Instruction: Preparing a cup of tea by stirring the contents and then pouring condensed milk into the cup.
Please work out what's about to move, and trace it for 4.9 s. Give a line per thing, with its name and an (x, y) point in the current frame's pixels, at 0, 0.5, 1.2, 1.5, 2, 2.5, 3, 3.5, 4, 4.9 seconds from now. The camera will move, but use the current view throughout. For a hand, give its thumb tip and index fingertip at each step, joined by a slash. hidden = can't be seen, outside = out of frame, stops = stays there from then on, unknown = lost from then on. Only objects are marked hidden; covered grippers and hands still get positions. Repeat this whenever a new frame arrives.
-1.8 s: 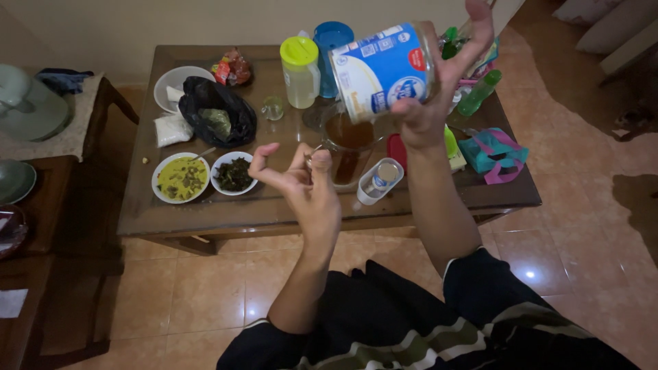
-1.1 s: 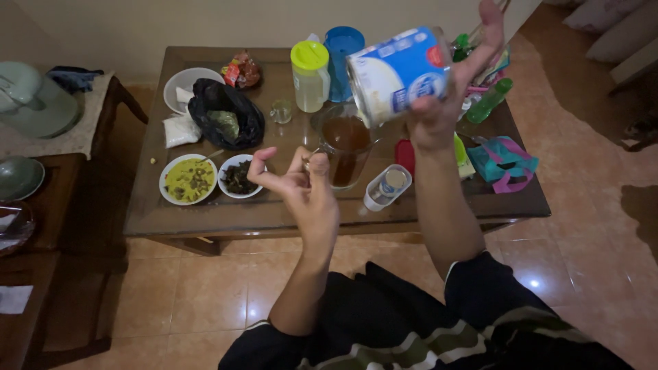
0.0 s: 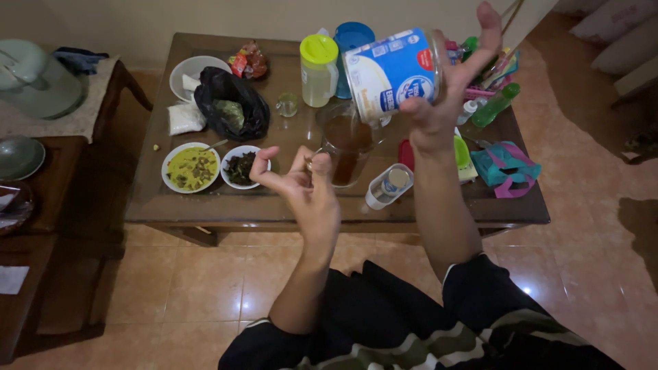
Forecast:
blue and white condensed milk can: (394, 74) (395, 74) (403, 72) (407, 71) (408, 71) (391, 73) (412, 77) (412, 70) (401, 80) (407, 68)
left hand: (322, 152)/(282, 147) (327, 152)/(287, 147) (332, 152)/(292, 146) (334, 150)/(294, 144) stops
right hand: (408, 101)/(484, 8) (411, 105)/(484, 13) (424, 100)/(482, 11) (421, 99)/(494, 12) (419, 97)/(493, 19) (410, 99)/(481, 10) (436, 104)/(493, 6) (445, 103)/(466, 27) (425, 105)/(483, 13) (434, 94)/outside

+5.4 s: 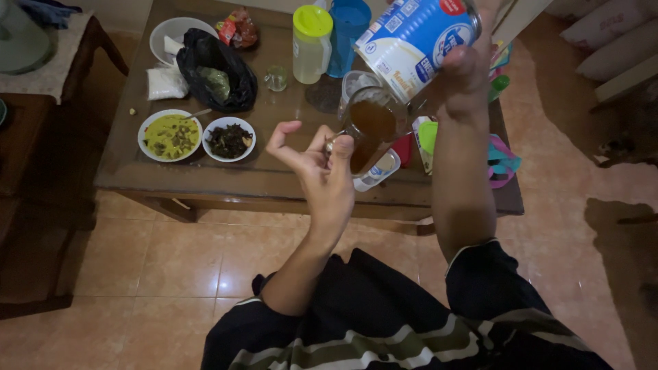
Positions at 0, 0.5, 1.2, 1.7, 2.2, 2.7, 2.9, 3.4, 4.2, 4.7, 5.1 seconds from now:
blue and white condensed milk can: (418, 43) (412, 50) (426, 53) (430, 45) (428, 44) (426, 50) (421, 51) (408, 57) (401, 49) (401, 49) (408, 48)
right hand: (455, 61)/outside (443, 78)/outside (458, 78)/outside (471, 71)/outside (461, 67)/outside (464, 80)/outside (460, 82)/outside (440, 81)/outside (428, 79)/outside (413, 85)/outside (415, 80)/outside

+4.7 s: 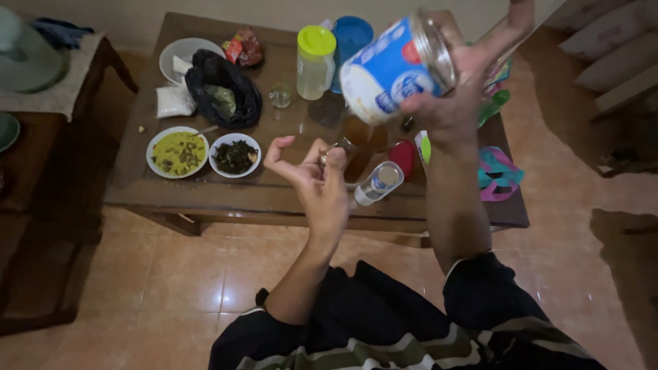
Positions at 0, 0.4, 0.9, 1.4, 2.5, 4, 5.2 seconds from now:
blue and white condensed milk can: (397, 68) (404, 67) (413, 53) (409, 65) (398, 68) (390, 82) (376, 75)
glass mug of tea: (361, 142) (365, 143) (365, 139) (365, 138) (364, 142) (361, 149) (344, 140)
left hand: (339, 146)/(298, 135) (340, 146)/(300, 136) (339, 145)/(298, 136) (339, 144)/(298, 138) (338, 147)/(299, 140) (336, 147)/(296, 140) (317, 143)/(283, 138)
right hand: (408, 101)/outside (410, 96)/outside (423, 83)/outside (419, 105)/outside (404, 109)/(523, 10) (378, 123)/(511, 37) (374, 120)/(471, 25)

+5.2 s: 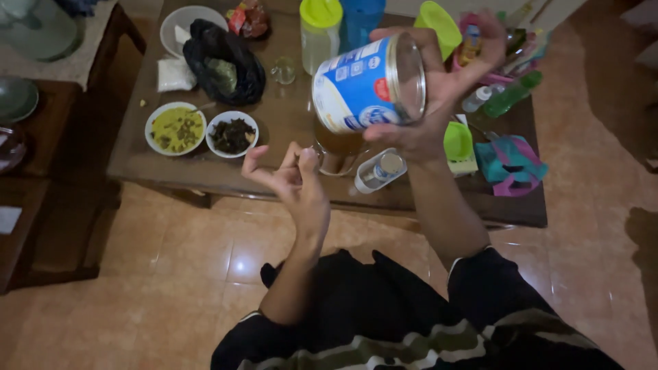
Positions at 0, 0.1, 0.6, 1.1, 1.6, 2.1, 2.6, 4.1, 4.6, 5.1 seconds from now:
blue and white condensed milk can: (368, 83) (363, 82) (363, 25) (377, 20) (401, 20) (418, 39) (409, 64) (439, 70) (446, 81) (405, 167)
glass mug of tea: (338, 146) (337, 145) (329, 95) (332, 76) (357, 75) (367, 71) (364, 77) (365, 102) (349, 107) (322, 150)
left hand: (309, 150)/(272, 145) (307, 146)/(270, 141) (301, 92)/(264, 79) (311, 61)/(282, 39) (332, 63)/(308, 36) (342, 64)/(321, 40) (341, 75)/(321, 53) (340, 103)/(323, 84) (327, 108)/(308, 91) (299, 148)/(284, 137)
right hand: (364, 138)/(488, 19) (358, 131)/(481, 16) (350, 72)/outside (361, 54)/(488, 5) (373, 58)/(511, 28) (405, 53)/(500, 41) (392, 85)/(443, 56) (422, 115)/(451, 35) (424, 116)/(488, 48) (388, 177)/(419, 153)

